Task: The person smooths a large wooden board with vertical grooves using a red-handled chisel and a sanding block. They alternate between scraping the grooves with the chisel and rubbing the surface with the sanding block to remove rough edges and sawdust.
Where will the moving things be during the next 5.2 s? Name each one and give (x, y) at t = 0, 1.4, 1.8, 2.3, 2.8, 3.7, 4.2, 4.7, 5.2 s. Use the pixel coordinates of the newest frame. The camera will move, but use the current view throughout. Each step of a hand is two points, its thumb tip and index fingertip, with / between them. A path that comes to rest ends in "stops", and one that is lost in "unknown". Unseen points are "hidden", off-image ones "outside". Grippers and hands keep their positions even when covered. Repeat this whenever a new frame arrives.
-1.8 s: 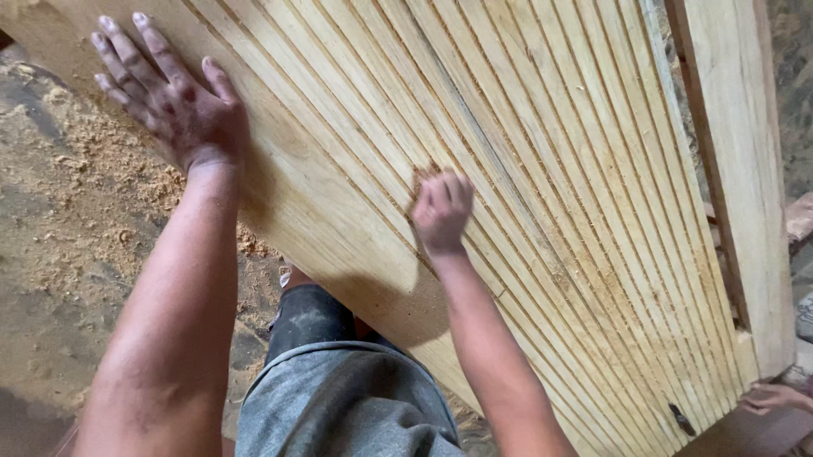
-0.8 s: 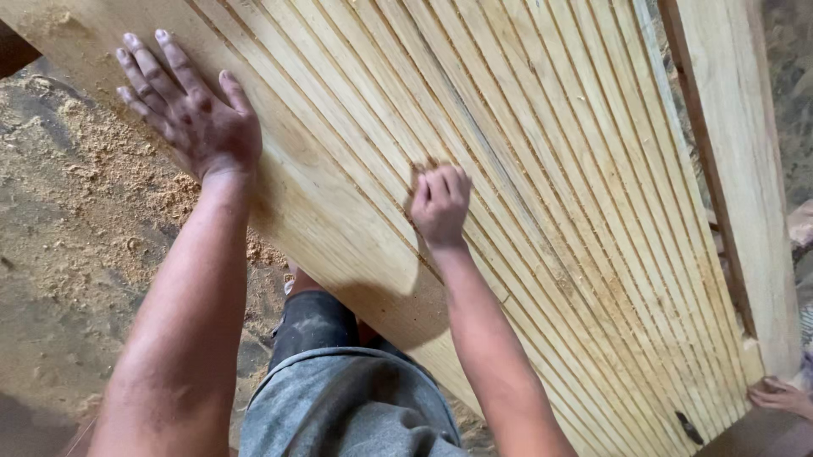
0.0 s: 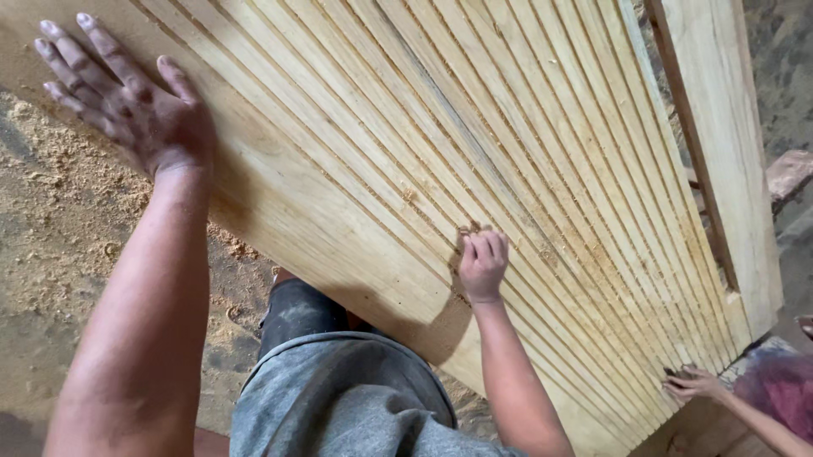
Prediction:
folded maroon sandpaper: (470, 236) (429, 215) (396, 185) (414, 214) (404, 209) (381, 180) (373, 161) (399, 203) (402, 199)
left hand: (160, 59)/(68, 9) (236, 101)/(171, 61) (225, 93)/(164, 53) (222, 90)/(161, 51) (220, 92)/(159, 48) (223, 92)/(165, 51) stops
right hand: (462, 227)/(465, 236) (425, 213)/(431, 215) (396, 197)/(401, 203) (406, 205)/(410, 216) (400, 193)/(400, 203) (388, 183)/(390, 192) (372, 168)/(377, 177) (399, 202)/(397, 185) (406, 201)/(403, 188)

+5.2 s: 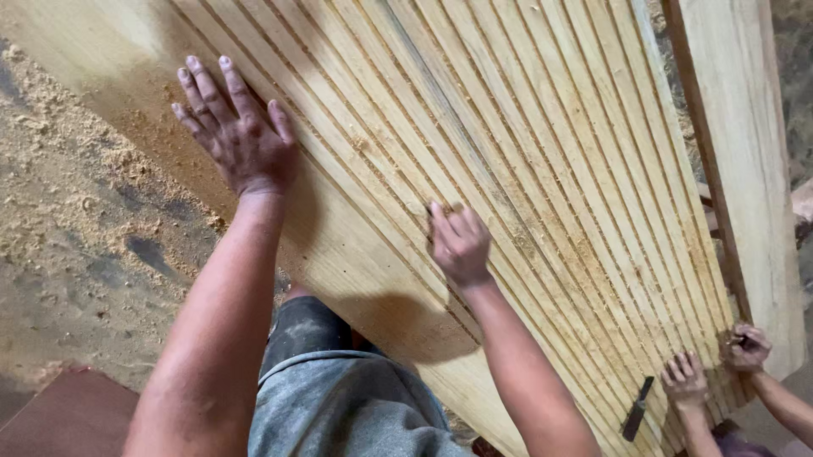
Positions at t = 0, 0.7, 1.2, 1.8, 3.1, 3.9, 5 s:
folded maroon sandpaper: (432, 212) (424, 217) (426, 212) (385, 153) (411, 176) (446, 226) (447, 204)
left hand: (271, 100)/(218, 58) (274, 105)/(221, 61) (275, 102)/(223, 61) (279, 103)/(227, 59) (285, 103)/(231, 59) (280, 101)/(225, 57) (424, 235)/(423, 204)
right hand: (436, 214)/(434, 202) (431, 217)/(425, 204) (432, 208)/(429, 199) (395, 154)/(393, 150) (423, 185)/(419, 169) (451, 227)/(450, 216) (443, 198)/(450, 196)

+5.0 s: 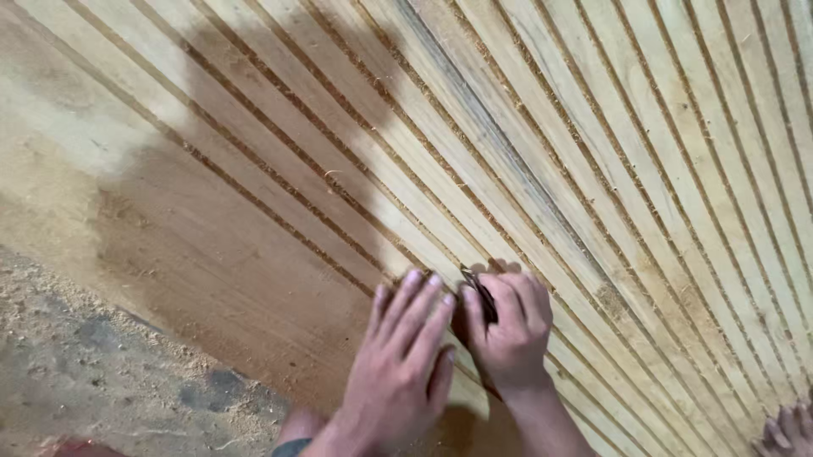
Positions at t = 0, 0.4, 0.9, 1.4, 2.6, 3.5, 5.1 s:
folded maroon sandpaper: (480, 294) (484, 318) (473, 311) (487, 332) (422, 267) (396, 232) (510, 125)
left hand: (448, 343)/(443, 295) (334, 265)/(303, 204) (385, 289)/(377, 240) (266, 234)/(231, 178) (229, 193)/(160, 127) (243, 211)/(174, 144) outside
right hand: (473, 284)/(484, 281) (466, 305)/(476, 306) (460, 292)/(468, 292) (472, 314)/(479, 326) (418, 287)/(430, 296) (394, 258)/(408, 268) (559, 101)/(583, 64)

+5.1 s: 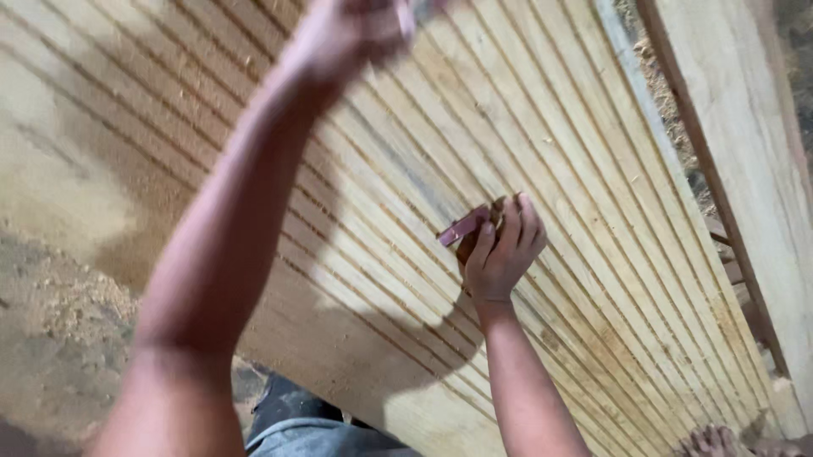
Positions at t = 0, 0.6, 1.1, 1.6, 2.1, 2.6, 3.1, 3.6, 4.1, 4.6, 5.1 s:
folded maroon sandpaper: (464, 226) (494, 188) stops
red-handled chisel: hidden (455, 319) (523, 320) (457, 292) (444, 302) (439, 298) (435, 310) (467, 358) (457, 315) (477, 346) (490, 362)
left hand: (420, 61)/(411, 57) (419, 355)/(414, 351) (375, 336)/(366, 327) (373, 338)/(360, 314) (367, 330)/(356, 308) (368, 331)/(361, 313) (373, 327)/(366, 308) (370, 327)/(365, 311) (361, 328)/(363, 312) (368, 333)/(359, 309) (363, 321)/(370, 306)
right hand: (490, 225)/(506, 202) (449, 346)/(419, 314) (554, 351)/(489, 324) (498, 321)/(424, 307) (481, 331)/(412, 310) (468, 332)/(413, 301) (459, 345)/(413, 312) (487, 391)/(437, 348) (485, 353)/(427, 322) (506, 382)/(445, 340) (510, 391)/(458, 350)

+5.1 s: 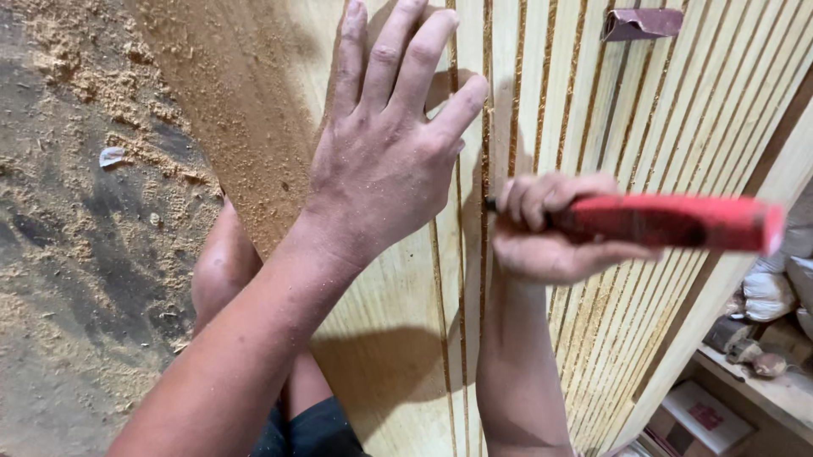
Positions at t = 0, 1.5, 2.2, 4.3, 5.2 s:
red-handled chisel: (631, 220) (636, 64) (628, 179) (638, 237) (609, 315)
left hand: (430, 118)/(460, 92) (442, 114)/(467, 58) (441, 104)/(476, 45) unknown
right hand: (650, 263)/(568, 201) (677, 123)/(553, 93) (651, 231)/(543, 179) (652, 280)/(563, 218) (649, 344)/(561, 299)

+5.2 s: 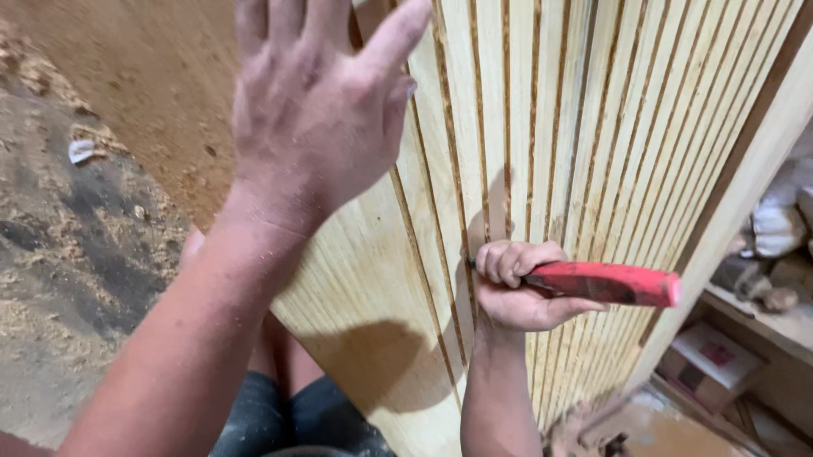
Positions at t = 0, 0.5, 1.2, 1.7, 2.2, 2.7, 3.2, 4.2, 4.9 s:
red-handled chisel: (578, 279) (594, 21) (588, 8) (619, 97) (634, 83) outside (624, 16) (617, 154) (617, 240)
right hand: (620, 305)/(529, 268) (678, 75)/(526, 52) (643, 72)/(505, 45) (624, 157)/(527, 113) (673, 135)/(548, 91) (664, 12)/(520, 23) (665, 81)/(527, 61) (664, 205)/(551, 170) (658, 292)/(570, 216)

